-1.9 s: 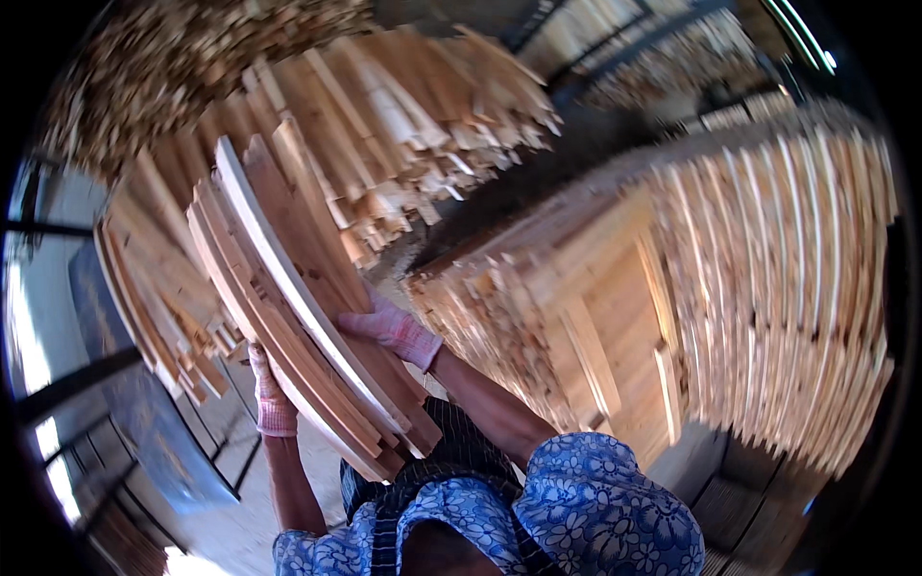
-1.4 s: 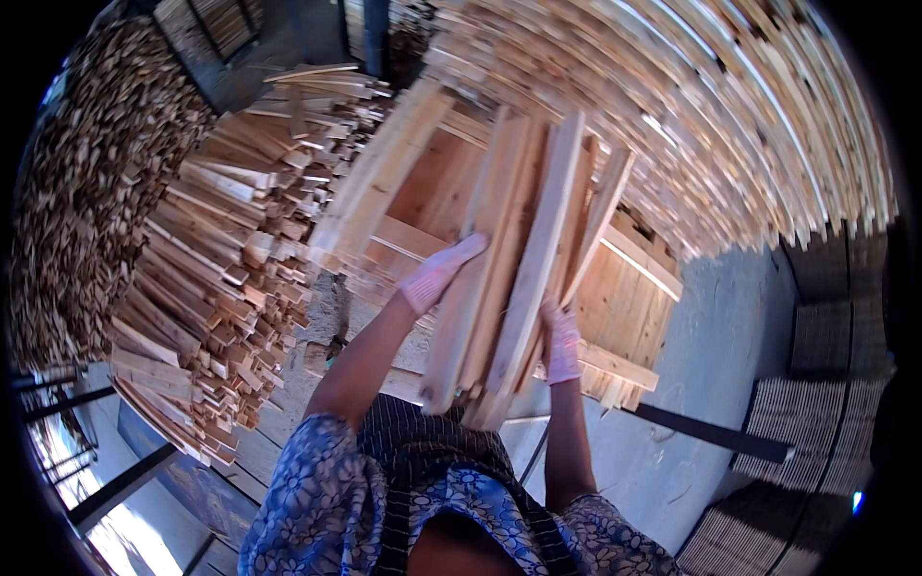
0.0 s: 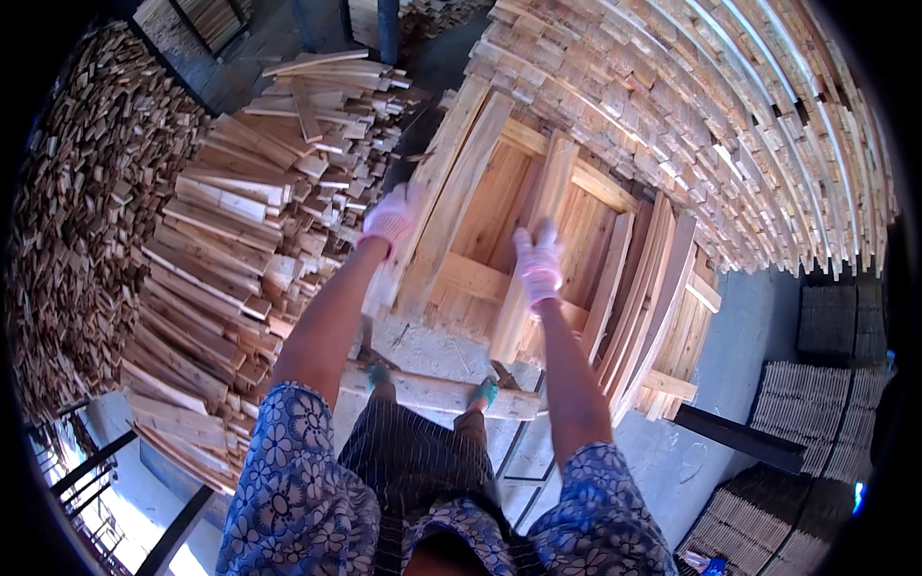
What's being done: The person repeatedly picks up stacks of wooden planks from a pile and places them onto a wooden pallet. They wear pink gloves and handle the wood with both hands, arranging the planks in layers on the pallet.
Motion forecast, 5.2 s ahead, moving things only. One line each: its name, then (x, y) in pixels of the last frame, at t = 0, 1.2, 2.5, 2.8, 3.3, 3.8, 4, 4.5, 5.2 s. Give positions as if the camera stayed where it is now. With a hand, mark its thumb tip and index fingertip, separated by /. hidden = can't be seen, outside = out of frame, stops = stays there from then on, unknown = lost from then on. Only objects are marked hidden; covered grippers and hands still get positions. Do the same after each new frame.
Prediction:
bundle of wooden planks: (641, 305) (646, 320) (509, 247) (594, 284) (664, 330) (668, 332) (628, 299) (547, 262) (597, 296)
left hand: (420, 198)/(416, 183) (634, 294)/(624, 257) (395, 200)/(406, 179) (422, 181)/(404, 156) (646, 323)/(622, 298) (609, 300)/(592, 277) (549, 259)/(536, 224) (403, 205)/(410, 181) (620, 323)/(616, 277)
right hand: (520, 234)/(550, 226) (657, 337)/(666, 325) (509, 233)/(543, 222) (567, 268)/(599, 244) (661, 337)/(692, 334) (678, 346)/(708, 328) (651, 321)/(684, 300) (579, 265)/(605, 241) (660, 337)/(675, 340)

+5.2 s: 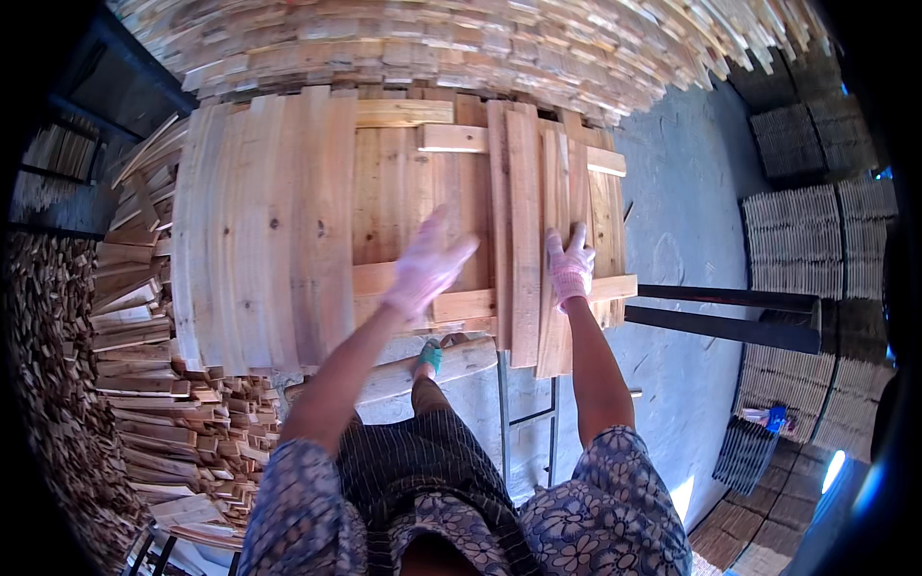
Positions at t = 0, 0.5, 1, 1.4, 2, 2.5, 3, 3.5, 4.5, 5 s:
bundle of wooden planks: (418, 230) (487, 235) (390, 233) (329, 238) (315, 237) (296, 228) stops
bundle of wooden planks: hidden hidden hidden hidden hidden (172, 494) (174, 504) (170, 501) (207, 492) (188, 499)
left hand: (467, 247)/(434, 197) (492, 218)/(443, 188) (488, 221)/(438, 182) (404, 212)/(362, 185) (206, 249)/(196, 251) (186, 248)/(184, 242) (240, 500)/(245, 511) (213, 498)/(237, 493) (275, 514)/(284, 492) (246, 488)/(258, 479)
right hand: (550, 233)/(580, 226) (534, 213)/(548, 194) (517, 209)/(515, 201) (443, 196)/(452, 190) (458, 171)/(460, 170) (218, 269)/(215, 232) (190, 471)/(177, 445) (172, 470)/(171, 437) (220, 449)/(234, 431) (226, 475)/(229, 456)

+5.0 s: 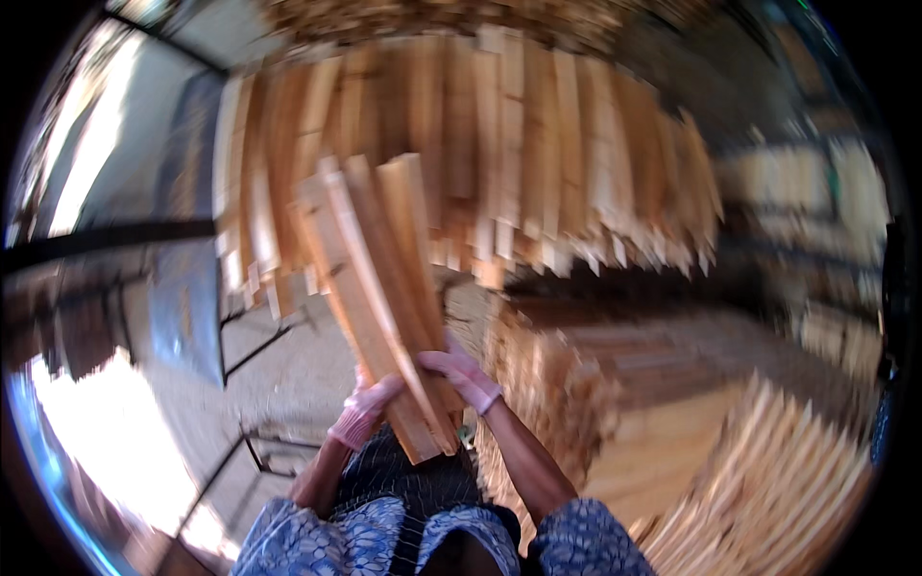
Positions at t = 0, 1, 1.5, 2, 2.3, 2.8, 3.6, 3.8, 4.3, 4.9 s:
bundle of wooden planks: (382, 302) (612, 562) (600, 560) (611, 555) (612, 548) (603, 544) (607, 534) (607, 538) (610, 544) (604, 534)
narrow wooden plank: hidden hidden (658, 455) (642, 452) (638, 442) (655, 440) (653, 447) (651, 449) (653, 437) (652, 436)
left hand: (396, 376)/(385, 356) (575, 564)/(578, 538) (596, 466)/(620, 444) (622, 465)/(645, 433) (618, 446)/(648, 419) (633, 443)/(674, 431) (628, 454)/(666, 437) (625, 457)/(662, 440) (632, 442)/(673, 430) (633, 442)/(673, 426)
right hand: (421, 358)/(422, 323) (582, 558)/(582, 561) (575, 547)/(581, 549) (606, 518)/(617, 523) (614, 502)/(621, 513) (590, 541)/(607, 550) (593, 520)/(613, 529) (602, 515)/(615, 527) (600, 544)/(612, 549) (603, 540)/(611, 538)

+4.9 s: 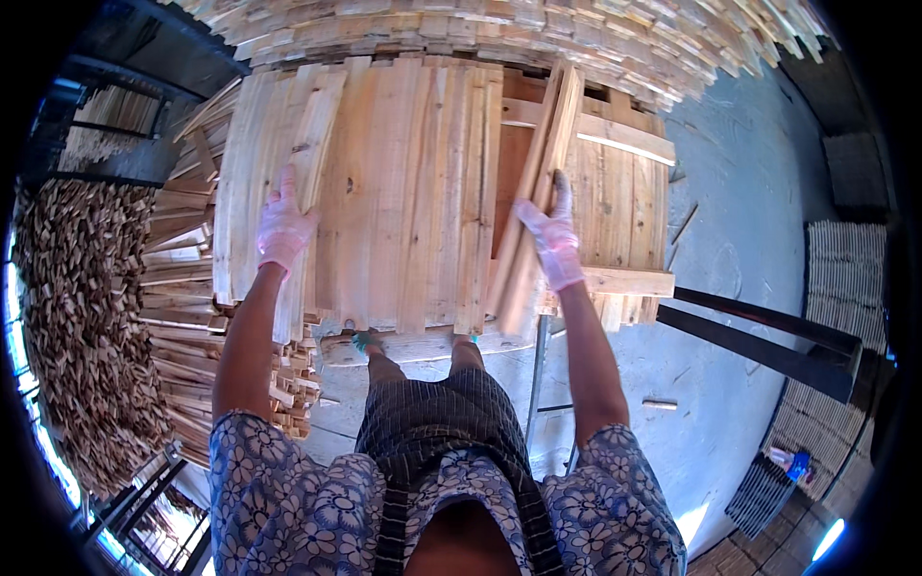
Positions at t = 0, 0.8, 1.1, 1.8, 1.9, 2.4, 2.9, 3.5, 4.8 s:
bundle of wooden planks: (511, 199) (474, 197) (454, 188) stops
narrow wooden plank: (303, 187) (295, 209) (288, 225) (352, 271) (319, 285) (323, 329) (301, 316) (271, 309) (272, 294)
pale wooden plank: hidden hidden hidden (398, 266) (386, 253) (383, 208) (315, 68) (329, 71) (332, 79)
left hand: (311, 210)/(284, 166) (331, 203)/(298, 160) (321, 203)/(291, 166) (389, 246)/(352, 225) (362, 270)/(328, 257) (368, 317)/(370, 309) (373, 310)/(382, 301) (332, 293)/(341, 297) (335, 366)/(340, 358)
right hand: (516, 204)/(555, 172) (507, 192)/(523, 172) (586, 193)/(606, 163) (402, 297)/(414, 245) (410, 294)/(409, 234) (442, 239)/(420, 204) (379, 81)/(352, 58) (392, 82)/(365, 68) (376, 256)/(352, 229)

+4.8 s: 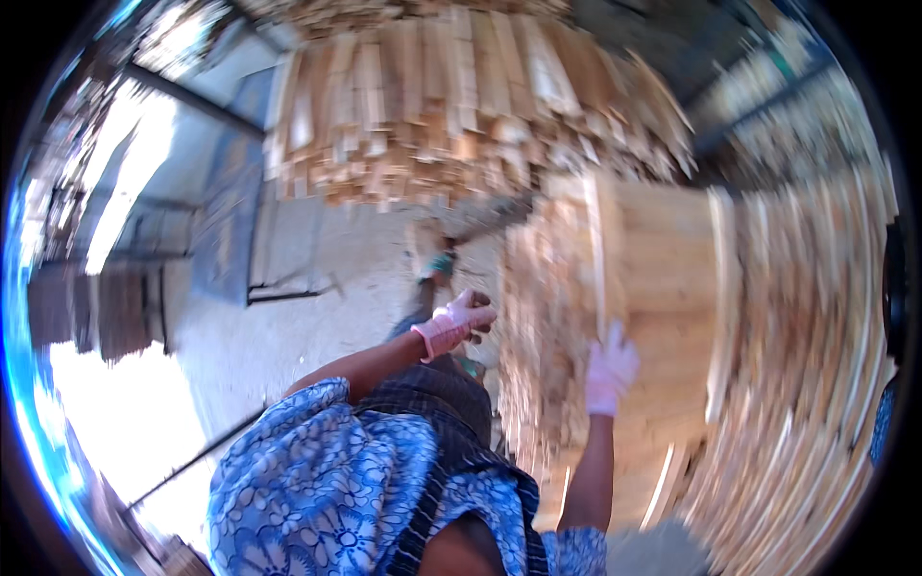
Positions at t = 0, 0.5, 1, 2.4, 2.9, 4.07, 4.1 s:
bundle of wooden planks: hidden (360, 88) (350, 92) (343, 156) (393, 94) (668, 320) (663, 315)
left hand: (493, 314)/(487, 304) (365, 223)/(362, 232) (368, 164)/(349, 138) (356, 198)/(387, 212) (374, 169)/(378, 156) (631, 302)/(652, 250) (633, 297)/(650, 243)
right hand: (593, 346)/(615, 324) (455, 268)/(453, 255) (392, 121)/(409, 151) (390, 158)/(392, 178) (439, 134)/(429, 143) (601, 478)/(608, 481) (600, 479)/(606, 486)

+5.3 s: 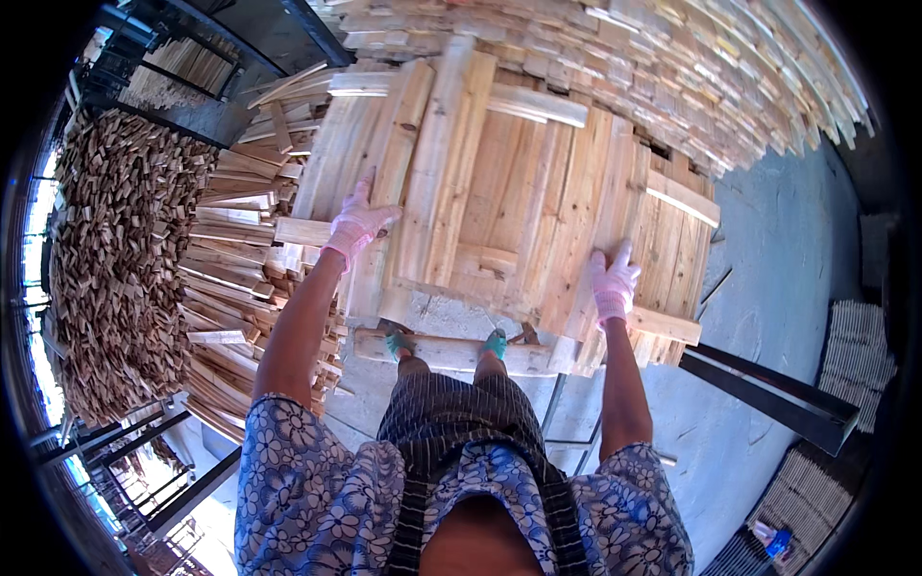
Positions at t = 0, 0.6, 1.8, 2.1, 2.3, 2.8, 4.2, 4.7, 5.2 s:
bundle of wooden planks: (425, 173) (391, 169) (377, 174) (390, 176) (416, 182) (676, 272) (641, 282) hidden hidden
left hand: (400, 210)/(370, 181) (373, 196)/(354, 163) (367, 152)/(360, 147) (397, 159)/(380, 150) (410, 161)/(399, 151) (662, 257)/(642, 227) (565, 266)/(559, 232) (298, 378)/(310, 373) (268, 364)/(286, 357)
right hand: (595, 254)/(628, 242) (429, 178)/(490, 150) (420, 182)/(476, 164) (418, 171)/(465, 158) (440, 176)/(486, 167) (680, 279)/(702, 268) (633, 235)/(637, 211) (281, 344)/(281, 331) (242, 328)/(252, 291)

